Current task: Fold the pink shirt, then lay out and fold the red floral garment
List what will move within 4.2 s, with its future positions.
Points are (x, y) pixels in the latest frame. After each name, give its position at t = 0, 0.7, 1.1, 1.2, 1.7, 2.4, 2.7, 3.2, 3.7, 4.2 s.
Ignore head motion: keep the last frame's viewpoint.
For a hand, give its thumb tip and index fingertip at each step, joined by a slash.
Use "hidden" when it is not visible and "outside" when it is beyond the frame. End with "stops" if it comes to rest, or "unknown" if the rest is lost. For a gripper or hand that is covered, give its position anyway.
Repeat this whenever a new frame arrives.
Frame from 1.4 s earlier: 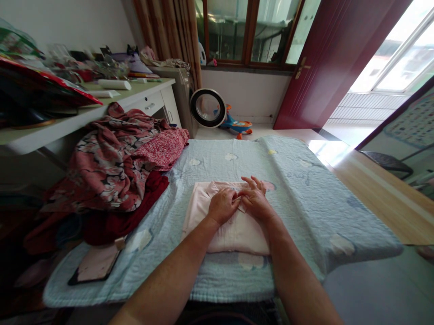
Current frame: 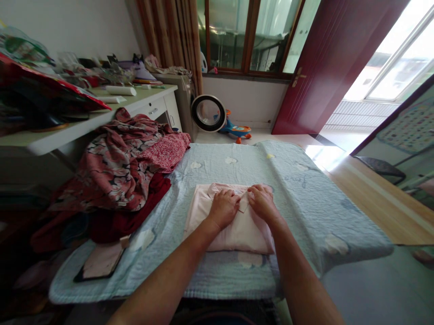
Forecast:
left hand: (238, 203)/(239, 200) (227, 211)/(226, 197) (222, 206)/(222, 194) (211, 201)/(210, 189) (198, 200)/(197, 201) (197, 200)/(197, 204) (195, 201)/(194, 202) (226, 212)/(225, 199) (225, 216)/(218, 199) (201, 218)/(191, 197)
right hand: (250, 196)/(246, 193) (243, 207)/(239, 209) (254, 208)/(248, 207) (260, 206)/(258, 201) (262, 206)/(261, 198) (261, 200)/(261, 203) (261, 199)/(260, 203) (228, 209)/(232, 195) (234, 209)/(241, 196) (259, 207)/(268, 202)

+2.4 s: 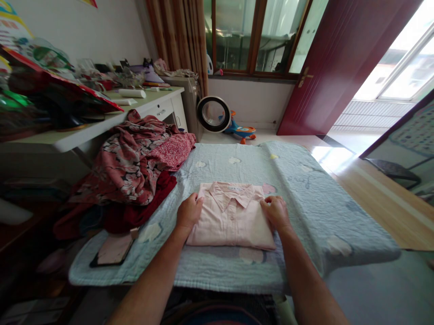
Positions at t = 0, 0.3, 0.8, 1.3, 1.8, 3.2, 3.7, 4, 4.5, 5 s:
pale pink collared shirt: (232, 214) (232, 214) (232, 214) (231, 215) (230, 216) (300, 179) (319, 169) (314, 174) (320, 174) (318, 176)
left hand: (201, 198)/(201, 201) (199, 199)/(199, 199) (229, 210)/(228, 197) (228, 214)/(221, 198) (205, 214)/(195, 194) (273, 183)/(275, 165) (301, 174)/(299, 159) (298, 176)/(285, 165) (292, 182)/(290, 173) (236, 207)/(237, 194)
right hand: (263, 199)/(264, 203) (263, 199)/(263, 203) (231, 207)/(234, 194) (237, 207)/(244, 196) (262, 207)/(270, 201) (323, 188)/(320, 185) (346, 174)/(344, 172) (335, 173)/(345, 168) (306, 175)/(310, 169) (305, 174)/(310, 169)

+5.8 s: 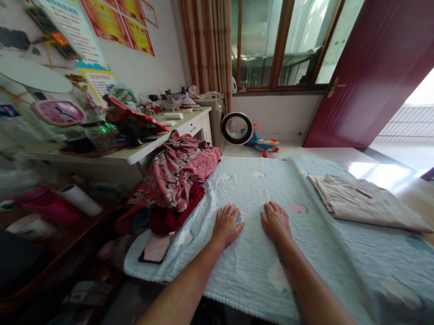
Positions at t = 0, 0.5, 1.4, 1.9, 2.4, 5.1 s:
red garment with large flowers: (171, 174) (171, 174) (226, 190) (249, 207) hidden (259, 192)
red and white speckled garment: (203, 162) (203, 162) (203, 162) (217, 177) (223, 177) (178, 167)
left hand: (242, 222)/(240, 211) (181, 201)/(178, 188) (263, 224)/(268, 215) (220, 204)/(220, 188) (212, 192)/(214, 177) (206, 177)/(208, 166)
right hand: (263, 212)/(265, 205) (263, 212)/(265, 205) (254, 220)/(250, 211) (271, 204)/(262, 202) unknown

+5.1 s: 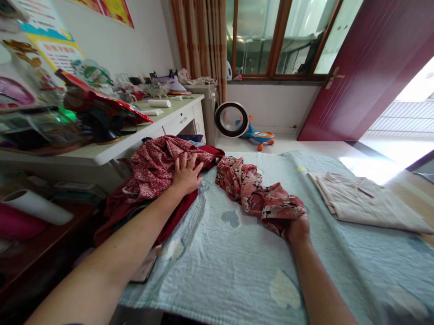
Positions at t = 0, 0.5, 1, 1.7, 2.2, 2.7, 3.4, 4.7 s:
red garment with large flowers: (258, 192) (249, 188) (246, 188) (249, 190) (246, 194) (250, 200) (248, 198) (250, 217)
left hand: (199, 176)/(201, 163) (197, 180)/(195, 169) (190, 166)/(188, 151) (238, 211)/(238, 192) (239, 205)/(242, 201) (244, 232)/(249, 229) (244, 211)/(241, 200) (224, 194)/(211, 182)
right hand: (290, 203)/(286, 197) (274, 213)/(269, 207) (272, 214)/(267, 211) (270, 212)/(271, 209) (269, 216)/(267, 205) unknown

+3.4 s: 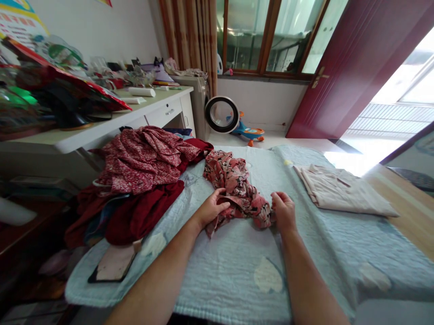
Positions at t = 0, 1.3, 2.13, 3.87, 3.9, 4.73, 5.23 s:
red garment with large flowers: (235, 190) (236, 208) (233, 212) (238, 215) (239, 214) (243, 204) (246, 198)
left hand: (231, 202)/(228, 191) (210, 185)/(198, 174) (172, 180)/(167, 176) (217, 193)/(209, 177) (216, 189)/(210, 178) unknown
right hand: (273, 193)/(270, 197) (262, 198)/(259, 201) (291, 192)/(292, 196) (268, 193)/(261, 199) (268, 192)/(262, 201) unknown

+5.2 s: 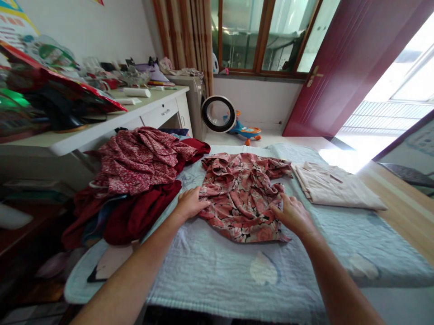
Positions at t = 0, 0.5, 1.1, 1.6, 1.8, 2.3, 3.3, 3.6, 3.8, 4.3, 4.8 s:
left hand: (208, 203)/(206, 194) (199, 205)/(201, 191) (221, 227)/(227, 220) (219, 206)/(222, 206) (215, 204)/(218, 194) (230, 214)/(230, 204) (229, 209)/(232, 206) (229, 209)/(233, 207) (231, 209)/(232, 206) (236, 211)/(233, 211) (230, 212)/(231, 207)
right hand: (271, 205)/(277, 198) (270, 224)/(268, 202) (255, 224)/(252, 226) (241, 208)/(233, 208) (240, 214)/(232, 212) (240, 216)/(236, 215) (240, 212)/(238, 210) (239, 210)/(237, 212) (239, 211)/(237, 212) (235, 209)/(236, 216) (249, 207)/(242, 203)

